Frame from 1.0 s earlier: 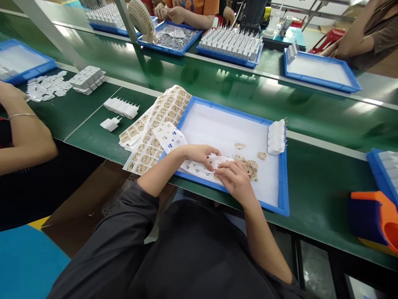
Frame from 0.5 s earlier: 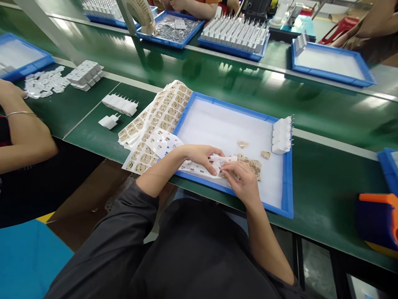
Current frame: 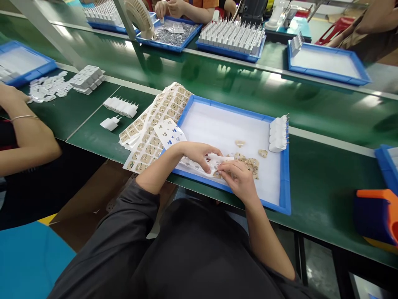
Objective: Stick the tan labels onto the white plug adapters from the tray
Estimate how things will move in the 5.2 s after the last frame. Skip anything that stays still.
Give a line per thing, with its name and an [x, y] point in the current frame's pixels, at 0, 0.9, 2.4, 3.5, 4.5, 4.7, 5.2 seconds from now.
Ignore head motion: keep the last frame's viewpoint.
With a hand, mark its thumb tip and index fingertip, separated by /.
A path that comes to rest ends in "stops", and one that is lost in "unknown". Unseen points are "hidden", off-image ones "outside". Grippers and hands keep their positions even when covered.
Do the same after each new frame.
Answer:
white label backing sheet: [188, 159] [210, 132] [210, 141] stops
white plug adapter: [277, 147] [277, 147] [277, 147] [225, 154] [226, 160] stops
tan label: hidden [215, 170] [251, 177] [241, 171] [236, 163] [234, 162] [232, 161]
tan label: hidden [218, 181] [202, 178] stops
left hand: [211, 173]/[222, 162] [214, 162]/[211, 163] [240, 143]/[244, 137] [233, 165]/[221, 150] [228, 167]/[229, 153] stops
right hand: [220, 170]/[217, 172] [222, 166]/[220, 168] [251, 178]/[249, 178] [246, 178]/[243, 178] [244, 160]/[242, 160] [242, 159]/[241, 159] [241, 158]/[240, 159]

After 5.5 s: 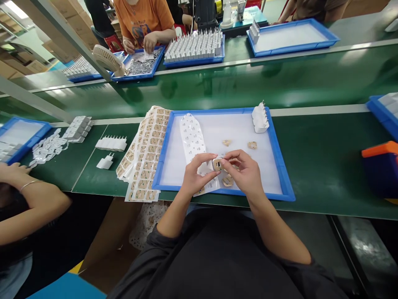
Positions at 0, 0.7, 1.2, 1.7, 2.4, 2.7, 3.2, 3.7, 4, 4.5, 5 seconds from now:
white label backing sheet: [195, 149] [195, 149] [195, 149] [195, 149] [195, 149] [195, 149] [195, 149] [195, 149] [198, 149] [202, 145] [203, 144]
white plug adapter: [214, 165] [213, 165] [214, 166] [216, 166] [209, 161] [165, 158] [95, 167] [91, 165] stops
tan label: [217, 164] [215, 164] [214, 167] [216, 166] [226, 164] hidden hidden hidden hidden hidden hidden
tan label: [197, 189] [197, 189] [197, 189] [197, 189] [197, 189] [197, 189] [197, 189] [197, 189] [205, 180] [208, 173] [209, 177]
left hand: [220, 172]/[216, 157] [219, 172]/[214, 157] [218, 173]/[211, 162] [218, 172]/[214, 164] [215, 167]/[207, 154] [179, 161]/[168, 144] [111, 166]/[104, 166] [183, 175]/[180, 166] [202, 176]/[198, 160] [206, 167]/[205, 160] [210, 169]/[208, 162]
right hand: [222, 160]/[224, 160] [219, 159]/[220, 156] [219, 161]/[218, 159] [221, 161]/[220, 160] [234, 165]/[232, 165] [244, 154]/[242, 151] [240, 159]/[238, 158] [211, 175]/[208, 166] [217, 163]/[214, 154] [216, 169]/[213, 167] [216, 175]/[212, 175]

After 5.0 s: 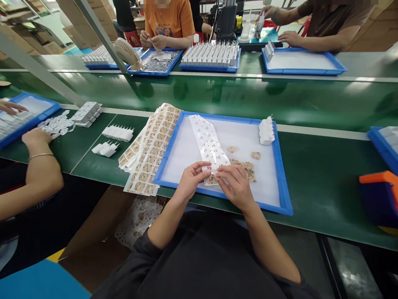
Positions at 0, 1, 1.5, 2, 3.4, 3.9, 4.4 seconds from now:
white plug adapter: [267, 140] [275, 134] [249, 147] [215, 170] stops
tan label: [212, 179] [250, 179] [248, 181] [227, 176] [221, 173] stops
left hand: [214, 172]/[212, 165] [267, 142]/[281, 142] [251, 155]/[250, 141] [219, 178]/[212, 167] [219, 177]/[218, 167] stops
right hand: [219, 178]/[215, 177] [255, 183]/[252, 182] [254, 184]/[251, 182] [229, 174]/[228, 174] [228, 168]/[228, 168] [227, 167]/[228, 168] [224, 170]/[226, 168]

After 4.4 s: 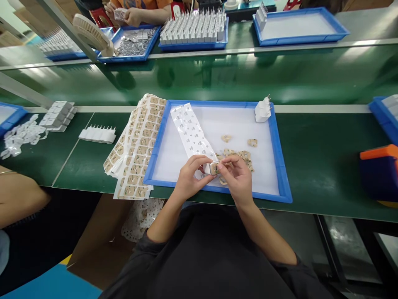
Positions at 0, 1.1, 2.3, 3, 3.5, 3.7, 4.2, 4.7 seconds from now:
white plug adapter: [211, 169] [201, 172] [214, 167] [216, 172] [211, 178] [211, 181] [207, 177] [201, 164]
tan label: [214, 169] [212, 166] [209, 166] [212, 172] [214, 169] [215, 172] [214, 170] [239, 160]
left hand: [215, 174]/[213, 162] [214, 173]/[213, 162] [212, 173]/[209, 159] [213, 175]/[216, 166] [218, 177]/[215, 164] [218, 179]/[217, 164] [217, 179]/[215, 162] [211, 166]/[204, 155]
right hand: [219, 164]/[222, 162] [216, 164]/[218, 159] [214, 171]/[212, 159] [218, 166]/[217, 166] [218, 169]/[214, 162] [219, 166]/[216, 163] [219, 167]/[216, 165] [242, 160]/[241, 155]

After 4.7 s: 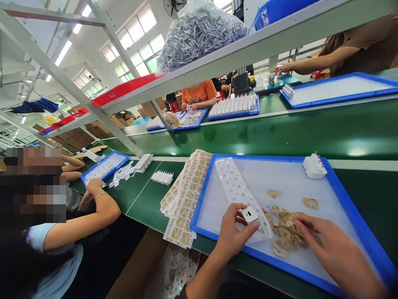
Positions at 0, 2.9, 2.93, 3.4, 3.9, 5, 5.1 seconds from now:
white plug adapter: [249, 216] [142, 199] stops
pile of tan label scraps: [285, 228] [285, 228] [285, 228] [285, 228] [285, 228] [272, 223] [267, 216]
right hand: [296, 223]/[294, 216] outside/[252, 295] [259, 275]/[259, 270] [312, 232]/[303, 205] [307, 207]/[302, 207] [266, 243]/[253, 197] [259, 229]/[249, 196]

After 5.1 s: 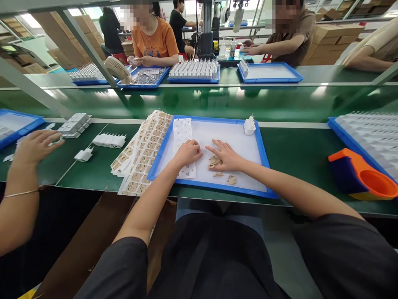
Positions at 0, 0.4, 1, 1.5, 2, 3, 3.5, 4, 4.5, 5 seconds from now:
white label backing sheet: [183, 146] [184, 147] [183, 142] [81, 243] [116, 245] hidden hidden hidden hidden hidden
pile of tan label scraps: [216, 161] [215, 160] [192, 131] [75, 224] hidden hidden hidden hidden hidden hidden
small bunch of tan label scraps: hidden hidden [211, 165] [211, 165] [211, 165] [216, 167] [210, 158] [213, 142] [214, 143] [80, 207]
small bunch of tan label scraps: hidden hidden [224, 168] [224, 168] [224, 168] [229, 154] [233, 167] [235, 178] [232, 171] [236, 154]
left hand: [201, 153]/[199, 154] [200, 151]/[198, 143] [177, 130]/[186, 123] [37, 235]/[70, 217] [103, 237]/[100, 238] [222, 179]/[224, 174] [214, 155]/[215, 155] [214, 146]/[216, 138] [220, 140]/[218, 140] [76, 209]/[71, 205]
right hand: [210, 171]/[205, 148] [210, 158]/[214, 160] [183, 116]/[189, 123] [34, 232]/[44, 235] [94, 237]/[86, 232] [228, 160]/[223, 152] [232, 169]/[225, 165] [235, 185]/[231, 180] [230, 171]/[236, 171] [234, 153]/[236, 154]

